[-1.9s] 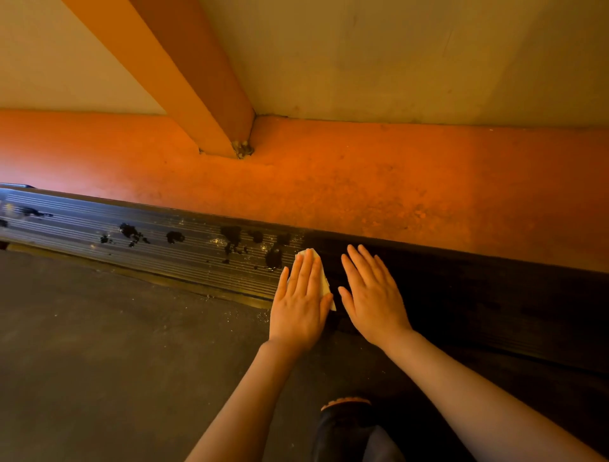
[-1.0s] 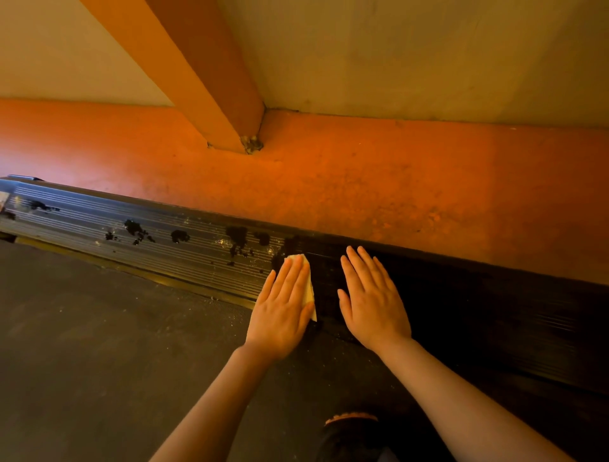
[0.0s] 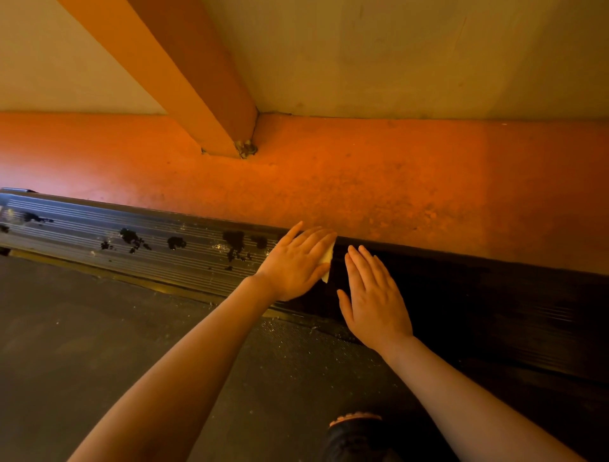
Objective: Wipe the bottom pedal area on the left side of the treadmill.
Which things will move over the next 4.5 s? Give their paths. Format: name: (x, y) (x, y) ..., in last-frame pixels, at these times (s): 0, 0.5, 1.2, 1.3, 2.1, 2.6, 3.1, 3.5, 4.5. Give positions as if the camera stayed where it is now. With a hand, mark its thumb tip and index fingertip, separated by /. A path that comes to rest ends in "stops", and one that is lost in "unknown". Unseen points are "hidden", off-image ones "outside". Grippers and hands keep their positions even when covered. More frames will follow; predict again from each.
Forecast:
pale yellow cleaning cloth: (316, 256) (299, 285) (305, 288) (291, 287) (274, 273) (274, 279) (276, 261) (279, 263) (283, 260)
left hand: (329, 263)/(331, 233) (313, 301)/(309, 264) (316, 314)/(318, 273) (302, 313)/(304, 272) (289, 286)/(283, 249) (289, 293)/(278, 258) (289, 274)/(278, 240) (260, 300)/(252, 266) (282, 271)/(286, 244)
right hand: (342, 285)/(353, 255) (341, 285)/(352, 256) (341, 287)/(353, 256) (341, 287)/(353, 255) (341, 288)/(353, 256) (341, 289)/(353, 259) (327, 283)/(336, 244) (302, 300)/(309, 257) (300, 282)/(307, 256)

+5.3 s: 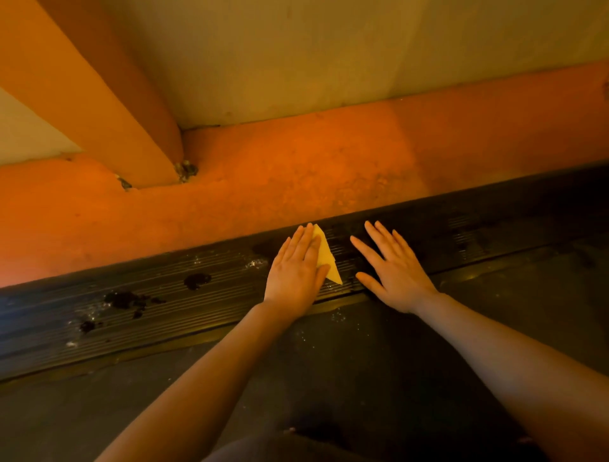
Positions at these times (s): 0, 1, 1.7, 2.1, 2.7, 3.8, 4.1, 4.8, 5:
pale yellow cleaning cloth: (316, 254) (306, 279) (294, 257) (294, 271) (277, 257) (261, 260) (260, 281) (238, 267) (245, 292)
left hand: (326, 261)/(316, 227) (323, 296)/(312, 258) (313, 266)/(296, 230) (312, 281)/(292, 244) (294, 265)/(273, 233) (276, 267)/(252, 235) (276, 289)/(254, 255) (255, 272)/(227, 242) (264, 299)/(234, 267)
right hand: (358, 271)/(354, 236) (348, 264)/(345, 236) (340, 263)/(338, 233) (341, 263)/(338, 235) (341, 263)/(339, 235) (330, 263)/(328, 237) stops

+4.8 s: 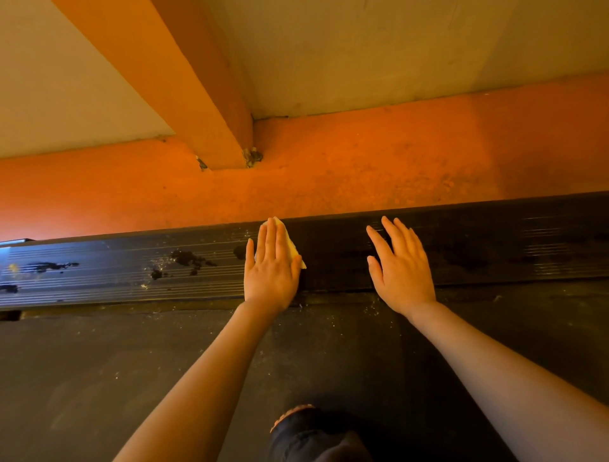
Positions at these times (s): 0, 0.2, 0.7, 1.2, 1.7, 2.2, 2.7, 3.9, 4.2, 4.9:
pale yellow cleaning cloth: (282, 245) (285, 268) (316, 237) (307, 239) (338, 267) (285, 271) (266, 265) (249, 272) (242, 256) (229, 276)
left hand: (296, 252)/(275, 220) (300, 278)/(278, 244) (332, 246)/(328, 210) (322, 253)/(322, 215) (352, 284)/(345, 246) (301, 289)/(292, 252) (280, 279)/(269, 244) (261, 283)/(245, 251) (255, 267)/(238, 237) (242, 286)/(224, 256)
right hand: (370, 255)/(373, 229) (369, 255)/(372, 229) (369, 256)/(373, 229) (371, 256)/(373, 228) (370, 256)/(372, 228) (356, 256)/(361, 223) (301, 260)/(303, 230) (303, 265)/(308, 234) stops

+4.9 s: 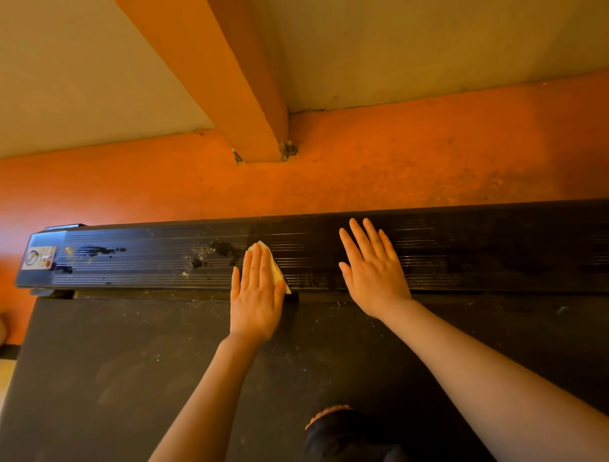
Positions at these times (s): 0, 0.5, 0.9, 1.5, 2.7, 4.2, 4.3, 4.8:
pale yellow cleaning cloth: (267, 269) (297, 235) (284, 234) (320, 266) (265, 264) (240, 239) (237, 246) (256, 237)
left hand: (280, 279)/(263, 248) (312, 243)/(311, 209) (298, 243)/(295, 210) (335, 283)/(324, 248) (282, 276)/(265, 243) (253, 248)/(247, 214) (249, 260)/(247, 227) (264, 246)/(271, 212)
right hand: (341, 261)/(346, 228) (343, 263)/(349, 231) (344, 261)/(348, 230) (344, 262)/(348, 231) (335, 257)/(337, 223) (271, 257)/(281, 230) (271, 255)/(286, 229) (269, 253)/(288, 230)

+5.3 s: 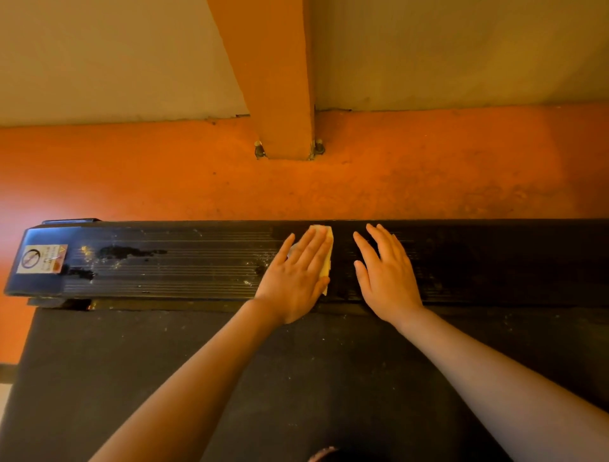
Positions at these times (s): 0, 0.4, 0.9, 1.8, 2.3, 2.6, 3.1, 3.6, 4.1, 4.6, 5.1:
pale yellow cleaning cloth: (313, 257) (341, 277) (284, 255) (268, 278) (261, 276) (258, 249) (251, 243) (243, 245) (233, 246) (226, 254) (219, 261)
left hand: (327, 275)/(325, 235) (357, 296)/(349, 256) (299, 266)/(291, 230) (286, 291)/(273, 256) (280, 287)/(266, 253) (276, 259)/(261, 227) (267, 251)/(250, 219) (260, 252)/(242, 221) (249, 253)/(230, 222) (241, 263)/(225, 232) (235, 269)/(219, 238)
right hand: (357, 260)/(360, 235) (377, 267)/(380, 242) (314, 259)/(315, 231) (310, 259)/(313, 233) (304, 260)/(312, 235) (304, 260)/(312, 234) (303, 261)/(311, 234) (304, 261)/(312, 234) (302, 264)/(307, 236) (289, 260)/(298, 235) (289, 261)/(299, 237)

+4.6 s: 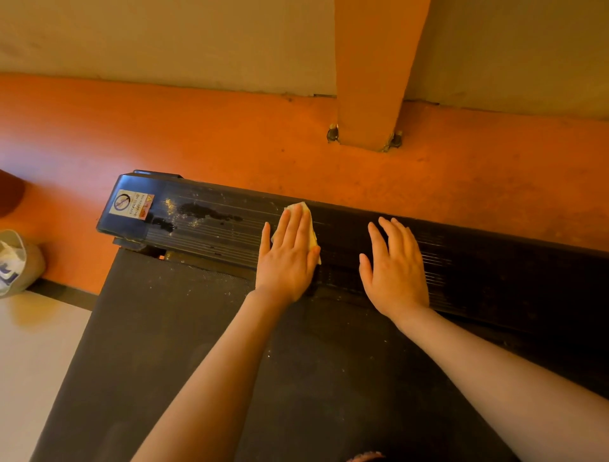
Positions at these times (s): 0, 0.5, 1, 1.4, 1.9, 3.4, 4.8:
pale yellow cleaning cloth: (300, 232) (293, 238) (284, 243) (344, 229) (294, 221) (286, 246) (300, 248)
left hand: (315, 244)/(302, 210) (308, 250)/(296, 215) (300, 256)/(287, 222) (357, 238)/(364, 204) (307, 226)/(308, 192) (298, 253)/(294, 223) (260, 244)/(266, 213)
right hand: (364, 252)/(375, 228) (363, 252)/(375, 229) (363, 254)/(375, 229) (363, 255)/(378, 227) (365, 251)/(377, 227) (352, 247)/(357, 213) (327, 243)/(332, 217)

